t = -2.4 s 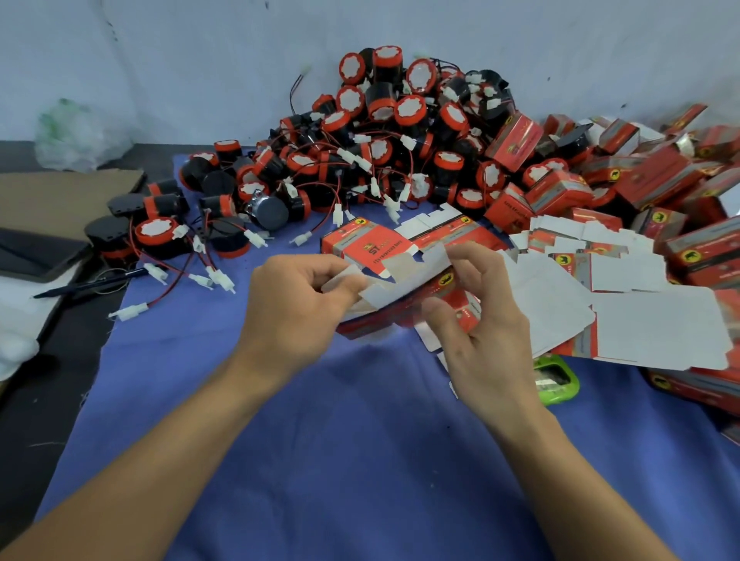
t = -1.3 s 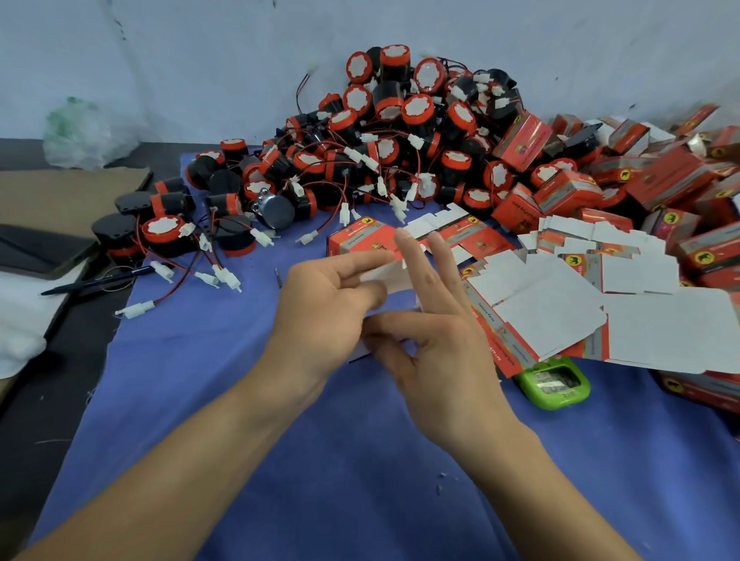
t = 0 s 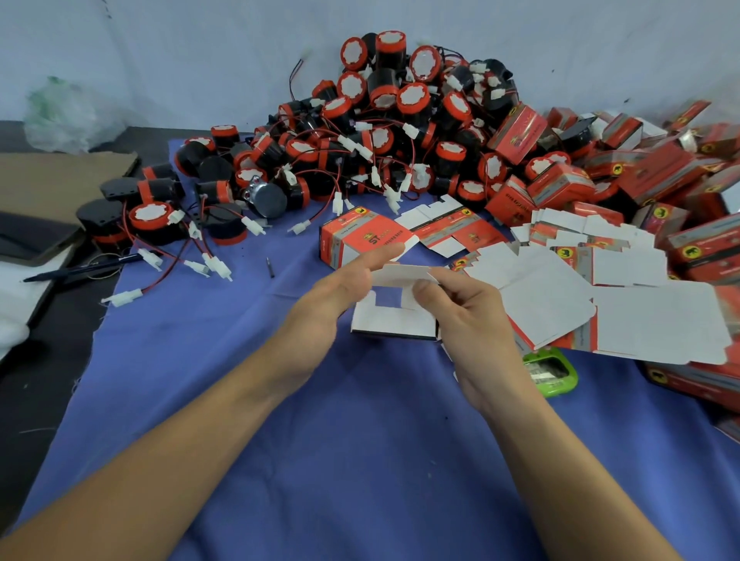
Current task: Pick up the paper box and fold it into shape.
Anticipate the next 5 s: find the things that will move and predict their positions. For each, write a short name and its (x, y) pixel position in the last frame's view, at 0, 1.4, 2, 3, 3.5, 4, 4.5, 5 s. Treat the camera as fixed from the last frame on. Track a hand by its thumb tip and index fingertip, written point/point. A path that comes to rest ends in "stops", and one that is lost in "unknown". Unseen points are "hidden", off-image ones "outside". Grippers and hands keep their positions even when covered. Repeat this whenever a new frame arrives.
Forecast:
red paper box: (395, 305) (396, 320) (402, 330) (414, 357) (412, 356) (375, 301) (404, 282) (326, 272)
left hand: (377, 275)/(407, 245) (389, 302)/(402, 274) (385, 291)/(404, 277) (411, 376)/(435, 346) (414, 381)/(444, 341) (372, 343)/(390, 326) (393, 308)/(406, 277) (332, 304)/(321, 257)
right hand: (420, 283)/(395, 269) (415, 306)/(393, 284) (421, 284)/(397, 277) (424, 278)/(440, 340) (421, 279)/(430, 341) (403, 301)/(390, 302) (421, 301)/(402, 308) (414, 225)/(396, 205)

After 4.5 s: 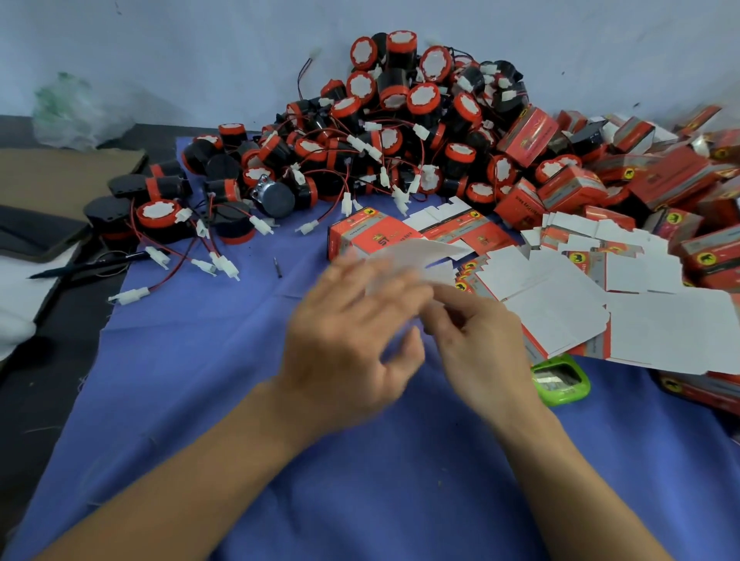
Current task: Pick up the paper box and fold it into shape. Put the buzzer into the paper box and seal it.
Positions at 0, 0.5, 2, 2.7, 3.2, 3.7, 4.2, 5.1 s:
red paper box: (416, 283) (337, 272) (316, 268) (308, 270) (308, 270) (308, 270) (308, 270) (372, 291)
red and black wired buzzer: hidden hidden (395, 306) (406, 313) (404, 328) (389, 291) (451, 246) (359, 303)
red and black wired buzzer: hidden hidden (435, 284) (431, 296) (437, 308) (471, 234) stops
left hand: (405, 310)/(418, 279) (341, 304)/(330, 257) (307, 306)/(312, 259) (385, 332)/(388, 289) (399, 333)/(384, 305) (392, 285)/(382, 263) (334, 258)/(258, 166) (349, 317)/(358, 269)
right hand: (431, 302)/(413, 309) (427, 226)/(409, 205) (488, 265)/(469, 275) (407, 330)/(419, 304) (410, 343)/(426, 321) (443, 274)/(504, 192) (420, 274)/(456, 226) (383, 323)/(371, 283)

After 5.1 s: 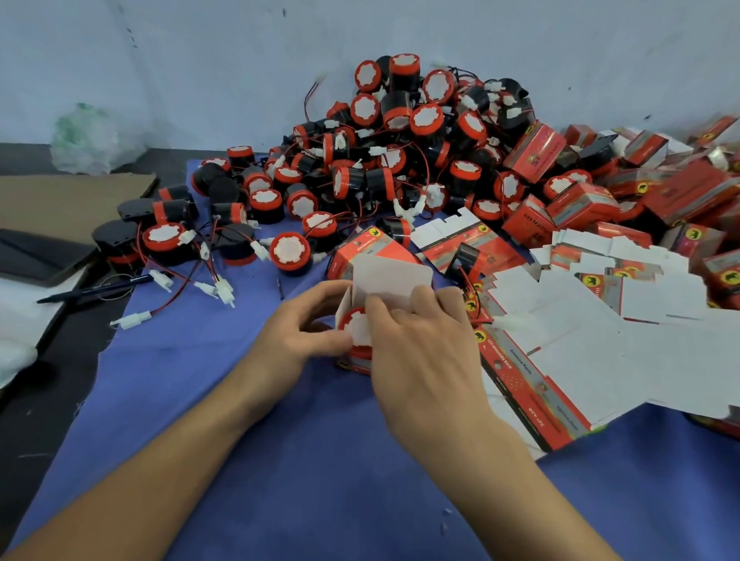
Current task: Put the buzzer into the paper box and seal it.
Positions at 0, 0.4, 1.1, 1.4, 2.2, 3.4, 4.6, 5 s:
red paper box: (372, 318) (366, 326) (364, 325) (363, 324) (369, 328) (358, 328) (366, 342) (366, 344)
red and black wired buzzer: (360, 330) (350, 328) (351, 327) (351, 323) (353, 330) (345, 329) (350, 336) (350, 344)
left hand: (350, 343)/(359, 293) (363, 319)/(355, 289) (361, 319)/(358, 295) (371, 314)/(356, 294) (374, 322)/(374, 287) (393, 323)/(346, 286) (366, 340)/(378, 305) (335, 312)/(375, 297)
right hand: (384, 351)/(372, 309) (430, 285)/(437, 289) (409, 363)/(389, 355) (398, 360)/(372, 340) (401, 323)/(384, 324) (379, 322)/(376, 304) (378, 333)/(371, 303) (378, 333)/(372, 306)

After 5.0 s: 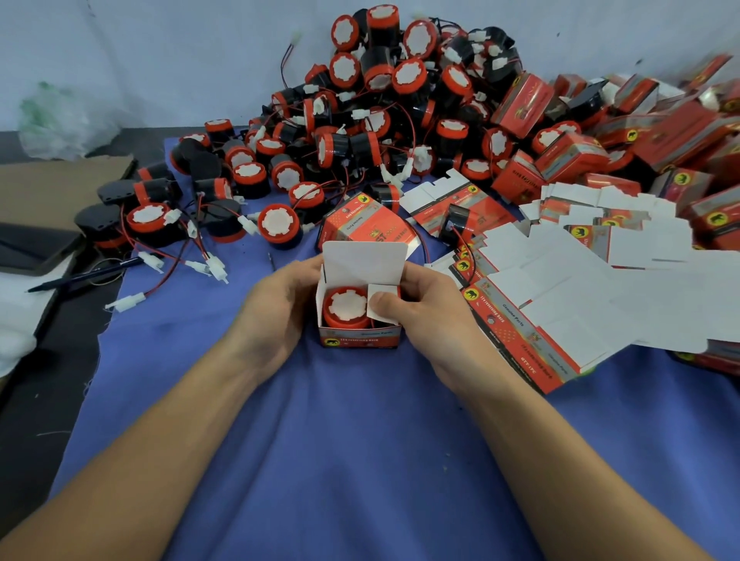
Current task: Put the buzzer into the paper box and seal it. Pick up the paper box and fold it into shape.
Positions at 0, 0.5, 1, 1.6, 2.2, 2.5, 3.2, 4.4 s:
red paper box: (361, 305) (370, 315) (369, 318) (371, 318) (374, 329) outside hidden hidden
red paper box: (530, 330) (530, 330) (530, 330) (530, 330) (530, 330) (530, 330) (556, 341) (363, 263)
left hand: (328, 277)/(367, 260) (336, 305)/(366, 284) (359, 313)/(371, 284) (359, 308)/(370, 288) (346, 279)/(359, 259) (348, 295)/(368, 297) (342, 305)/(370, 310) (319, 287)/(343, 252)
right hand: (373, 296)/(365, 270) (403, 297)/(367, 284) (384, 308)/(364, 282) (385, 300)/(368, 273) (387, 359)/(381, 302) (519, 221)/(553, 171) (449, 340)/(451, 283) (408, 303)/(395, 265)

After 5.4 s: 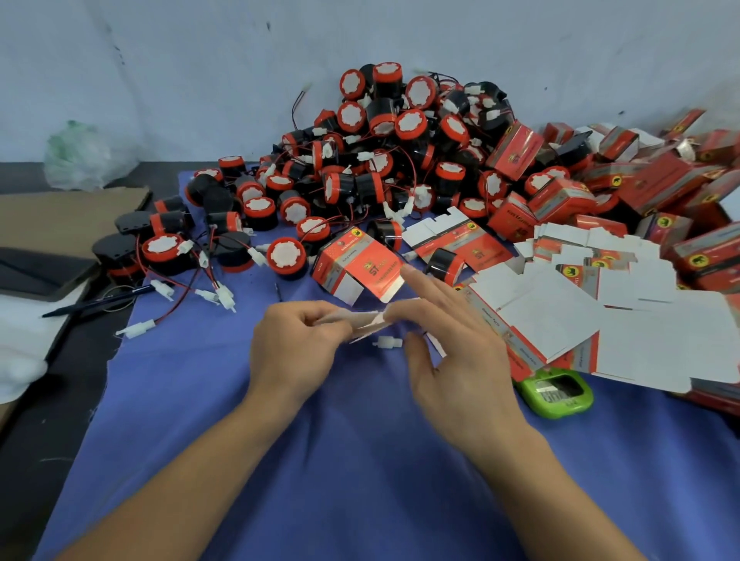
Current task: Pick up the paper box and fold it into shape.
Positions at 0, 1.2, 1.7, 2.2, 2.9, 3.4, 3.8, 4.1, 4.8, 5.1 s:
red paper box: (368, 324) (390, 335) (398, 335) (395, 354) (418, 352) (414, 360) (417, 356) (420, 369) (385, 343) (356, 329)
left hand: (354, 315)/(369, 301) (351, 309)/(381, 271) (374, 323)/(386, 281) (387, 332)/(386, 266) (375, 313)/(397, 295) (394, 336)/(395, 327) (383, 325)/(391, 295) (404, 340)/(399, 316) (357, 323)/(366, 284) (318, 304)/(335, 298)
right hand: (413, 333)/(385, 311) (382, 336)/(394, 310) (411, 311)/(395, 297) (413, 342)/(390, 308) (424, 316)/(406, 305) (415, 338)/(402, 301) (437, 291)/(401, 310) (431, 298)/(391, 316) (398, 364)/(361, 360) (444, 293)/(458, 271)

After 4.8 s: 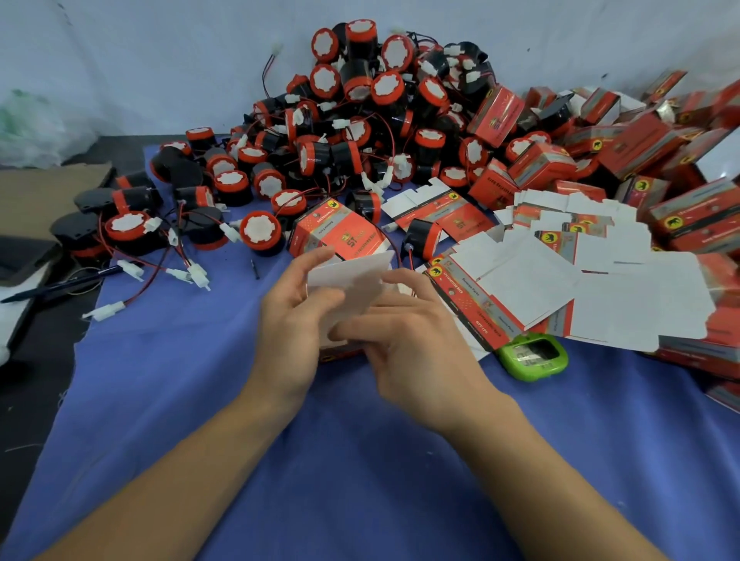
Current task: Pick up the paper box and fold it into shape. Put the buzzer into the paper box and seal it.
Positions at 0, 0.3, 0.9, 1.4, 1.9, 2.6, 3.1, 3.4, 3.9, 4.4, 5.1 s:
red paper box: (349, 307) (322, 296) (325, 306) (309, 300) (312, 301) (341, 320) (360, 319) (359, 314) (363, 317) stops
red and black wired buzzer: (422, 239) (422, 239) (413, 264) (369, 358) (370, 357) (331, 324) (350, 325) stops
left hand: (334, 294)/(342, 254) (293, 277)/(309, 269) (299, 282)/(319, 268) (278, 280)/(279, 280) (284, 280)/(289, 289) (325, 269)/(362, 268) (359, 323)/(359, 257) (357, 312)/(346, 244) (362, 309)/(368, 264) (359, 313)/(364, 268) (356, 316)/(360, 267)
right hand: (376, 334)/(338, 331) (421, 261)/(436, 238) (452, 240)/(449, 257) (468, 332)/(446, 347) (357, 384)/(362, 339) (353, 349)/(331, 314) (400, 324)/(382, 328) (409, 277)/(409, 230) (442, 230)/(438, 227) (399, 288)/(384, 282) (411, 305)/(416, 324)

